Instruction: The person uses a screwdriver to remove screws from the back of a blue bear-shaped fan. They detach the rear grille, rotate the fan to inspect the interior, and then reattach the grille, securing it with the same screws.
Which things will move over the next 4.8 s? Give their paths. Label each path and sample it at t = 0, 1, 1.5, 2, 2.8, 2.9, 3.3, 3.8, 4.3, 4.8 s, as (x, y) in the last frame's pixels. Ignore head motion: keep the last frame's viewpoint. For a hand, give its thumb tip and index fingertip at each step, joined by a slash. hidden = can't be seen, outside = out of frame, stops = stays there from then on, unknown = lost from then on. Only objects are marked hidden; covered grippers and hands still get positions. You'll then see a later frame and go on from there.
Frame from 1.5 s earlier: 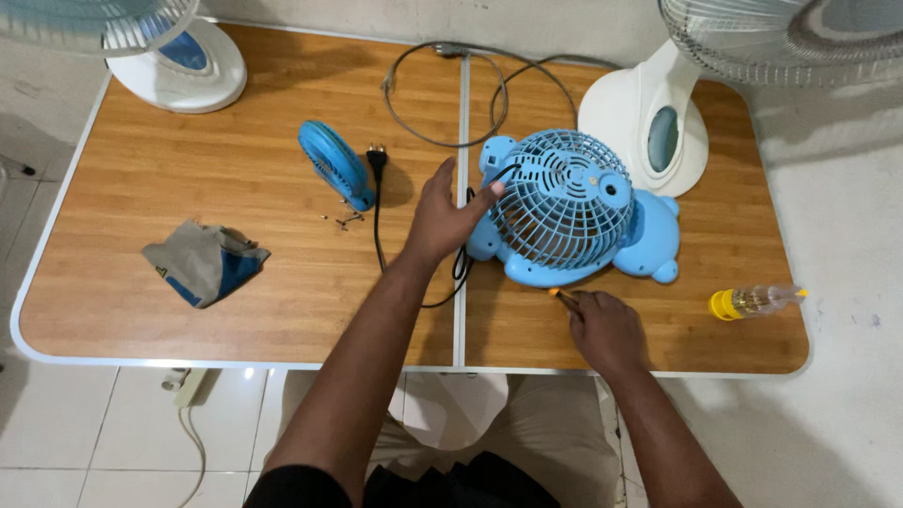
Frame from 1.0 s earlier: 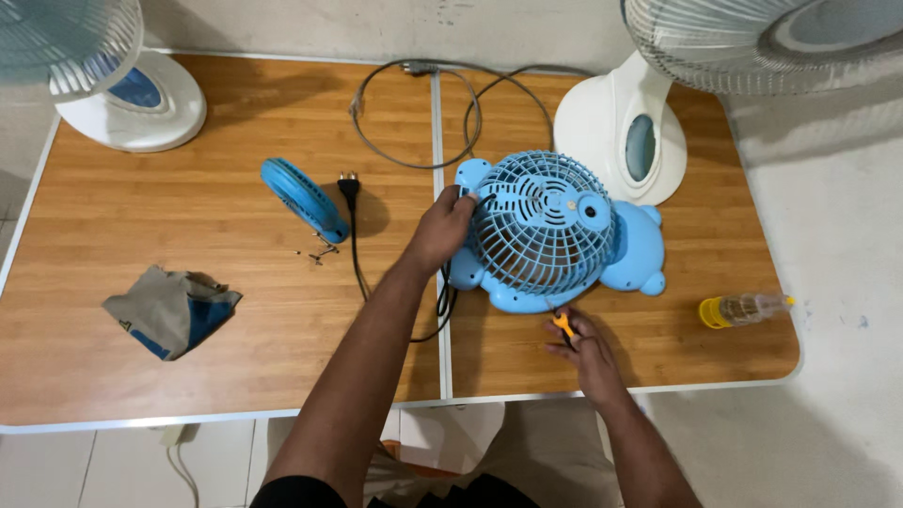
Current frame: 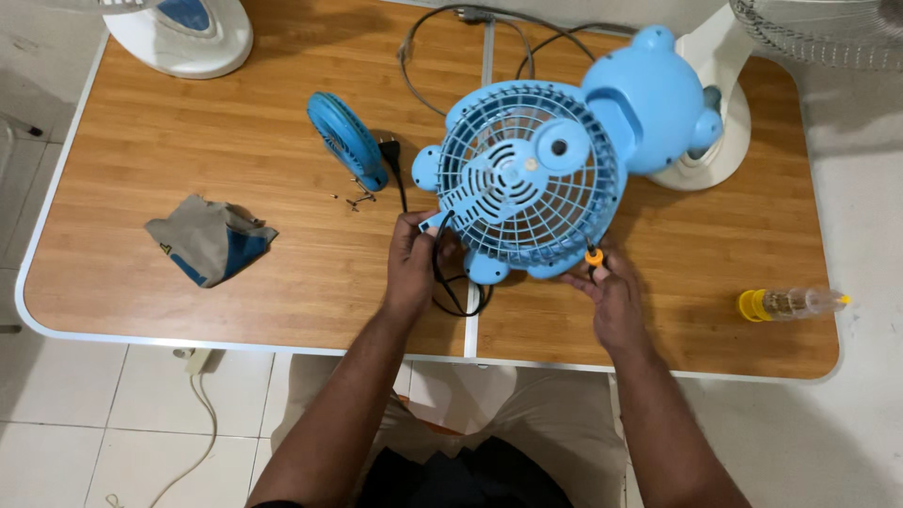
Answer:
blue bear-shaped fan: (550, 169) (546, 146) (544, 149) (537, 153) (534, 154) (533, 153) (530, 160) (534, 178) (530, 182) (539, 175)
orange and black screwdriver: (595, 261) (623, 200) (586, 279) (538, 291) (520, 268) (512, 264) (516, 267) (522, 271) stops
left hand: (435, 230)/(439, 216) (471, 245)/(458, 237) (473, 244)/(464, 231) (473, 243)/(465, 226) (479, 238)/(466, 222) (479, 236)/(466, 221) (485, 232)/(472, 226) (489, 241)/(473, 234) (517, 300)/(451, 232) (461, 260)/(437, 226)
right hand: (600, 271)/(584, 239) (631, 204)/(615, 203) (587, 296)/(600, 280) (529, 301)/(540, 282) (505, 278)/(524, 271) (500, 272)/(523, 269) (505, 268)/(518, 249) (495, 282)/(515, 274) (517, 283)/(517, 260) (523, 286)/(520, 253)

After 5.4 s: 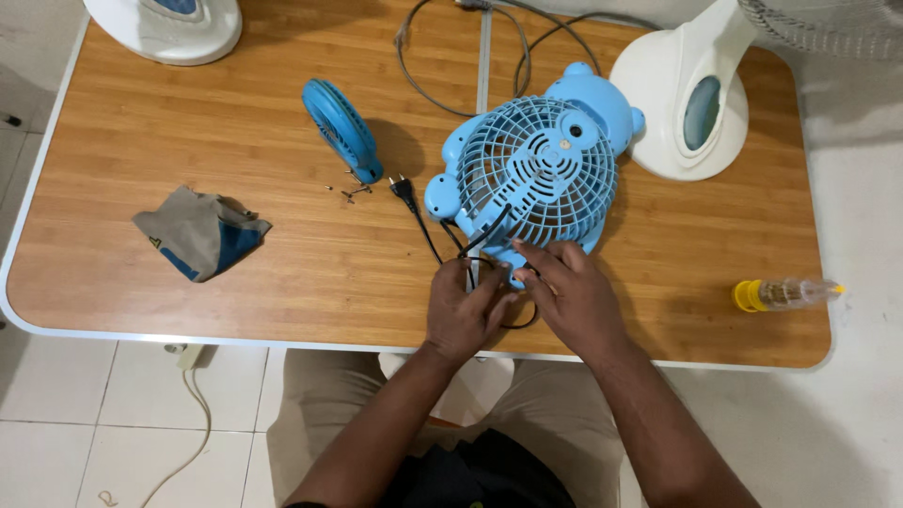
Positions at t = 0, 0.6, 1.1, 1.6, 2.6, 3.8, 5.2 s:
orange and black screwdriver: (519, 268) (523, 279) (521, 280) (534, 268) (549, 246) (526, 259) (533, 272)
left hand: (508, 297)/(501, 267) (507, 302)/(499, 270) (506, 299)/(494, 261) (514, 300)/(500, 256) (499, 281)/(497, 249) (500, 279)/(491, 260) (507, 293)/(497, 264)
right hand: (516, 279)/(515, 242) (522, 286)/(525, 249) (515, 289)/(523, 260) (543, 274)/(548, 244) (560, 255)/(568, 225) (516, 267)/(531, 246) (533, 278)/(529, 236)

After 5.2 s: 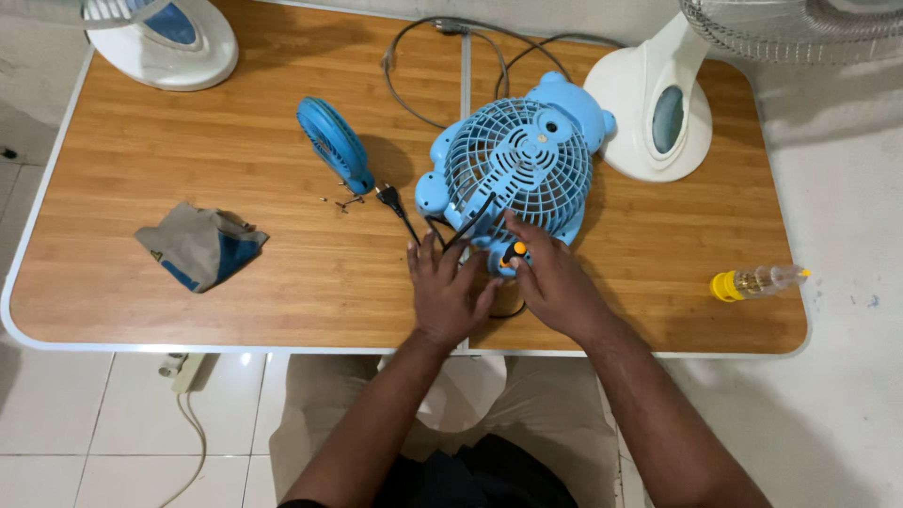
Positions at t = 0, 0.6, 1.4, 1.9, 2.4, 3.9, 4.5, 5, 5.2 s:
left hand: (494, 279)/(483, 251) (509, 269)/(499, 249) (505, 271)/(498, 255) (501, 269)/(495, 259) (500, 274)/(494, 248) (495, 276)/(493, 242) (494, 274)/(496, 247) stops
right hand: (516, 260)/(510, 220) (514, 264)/(514, 245) (517, 257)/(515, 242) (514, 260)/(513, 253) (511, 266)/(501, 249) (515, 260)/(492, 231) (515, 256)/(506, 224) (496, 258)/(501, 241) (502, 259)/(498, 241)

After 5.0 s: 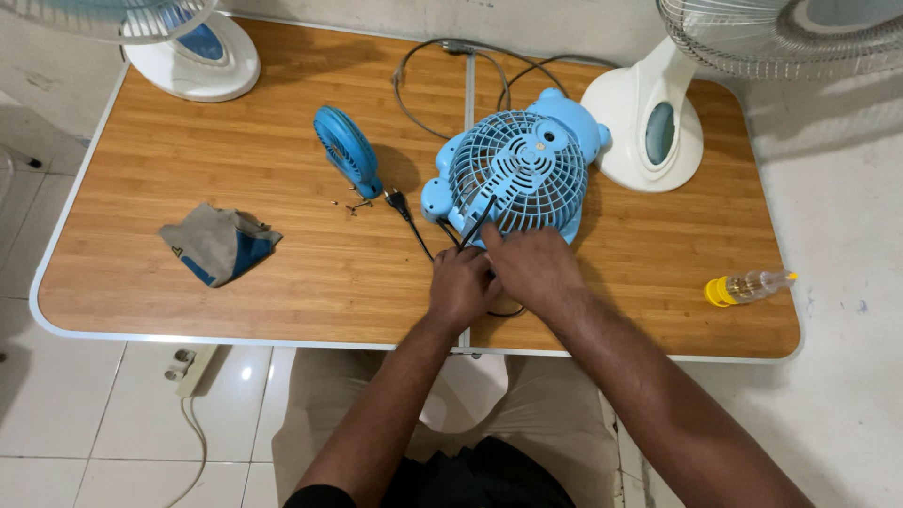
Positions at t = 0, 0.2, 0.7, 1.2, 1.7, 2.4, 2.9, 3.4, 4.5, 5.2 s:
orange and black screwdriver: (507, 260) (506, 261) (502, 263) (504, 264) (507, 260) (513, 254) (514, 258) (512, 254) (591, 241) (603, 269)
left hand: (500, 281)/(493, 265) (498, 275)/(495, 259) (499, 276)/(495, 266) (509, 277)/(502, 259) (512, 268)/(505, 251) (511, 270)/(502, 254) (513, 270)/(508, 252) (490, 289)/(483, 252) (443, 210)/(423, 185) (456, 215)/(443, 176)
right hand: (496, 261)/(501, 245) (502, 261)/(498, 244) (497, 252)/(527, 255) (513, 266)/(502, 258) (517, 261)/(516, 249) (513, 260)/(517, 247) (522, 259)/(508, 240) (515, 261)/(512, 233) (618, 224)/(611, 216) (586, 218)/(581, 224)

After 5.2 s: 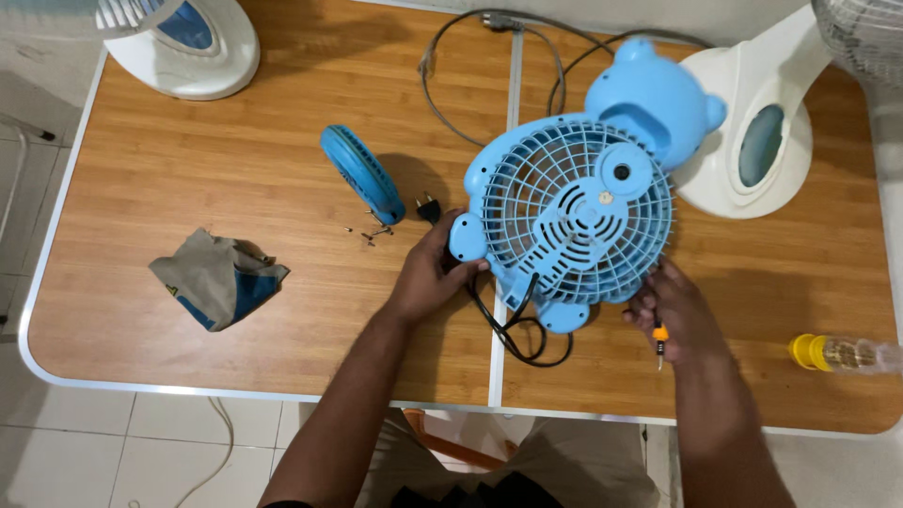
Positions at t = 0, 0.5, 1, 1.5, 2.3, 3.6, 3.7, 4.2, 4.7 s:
blue bear-shaped fan: (581, 198) (581, 190) (584, 183) (590, 179) (570, 183) (562, 247) (560, 249) stops
orange and black screwdriver: (660, 332) (668, 309) (670, 307) (677, 303) (674, 287) (518, 327) (513, 329) (500, 342) (491, 343)
left hand: (484, 265)/(470, 211) (488, 269)/(457, 212) (494, 268)/(461, 209) (491, 274)/(463, 216) (495, 283)/(467, 227) (497, 342)/(470, 291) stops
right hand: (645, 265)/(638, 271) (650, 244)/(642, 251) (652, 239)/(653, 252) (663, 234)/(659, 244) (656, 225)/(651, 242) (511, 329)/(518, 296) (505, 333)/(513, 299) (480, 347)/(508, 334) (489, 354)/(491, 321)

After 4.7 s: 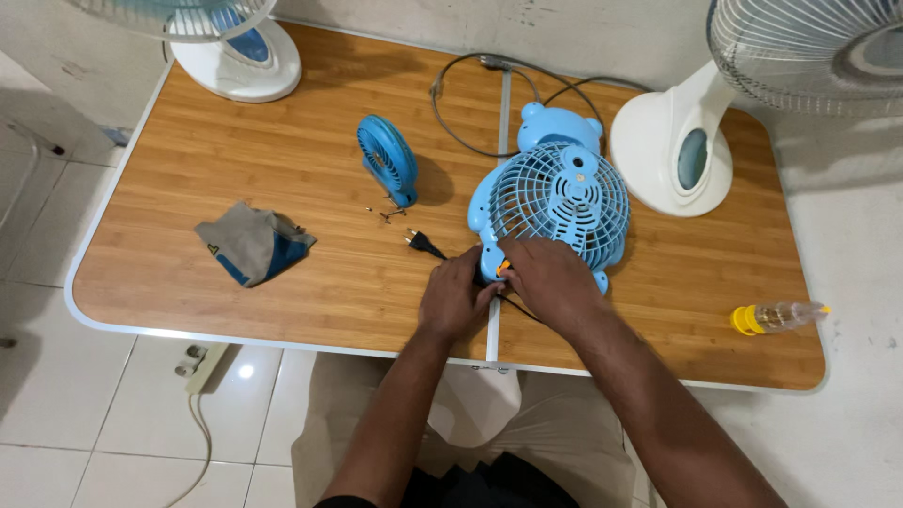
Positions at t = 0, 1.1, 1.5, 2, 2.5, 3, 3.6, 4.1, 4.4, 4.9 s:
orange and black screwdriver: (505, 267) (524, 265) (515, 268) (514, 266) (519, 261) (511, 268) (515, 272) (512, 269) (513, 268) hidden
left hand: (501, 286)/(479, 241) (511, 280)/(506, 265) (503, 293)/(472, 246) (502, 293)/(479, 251) (495, 287)/(480, 250) (496, 286)/(480, 249) (514, 279)/(512, 255) (510, 286)/(490, 247) (495, 293)/(473, 250) (497, 286)/(478, 249)
right hand: (503, 277)/(505, 249) (514, 273)/(521, 256) (527, 267)/(513, 251) (524, 278)/(502, 232) (516, 262)/(520, 248) (518, 272)/(509, 255) (524, 277)/(506, 250) (527, 271)/(516, 255) (520, 267)/(509, 252) (509, 274)/(520, 250)

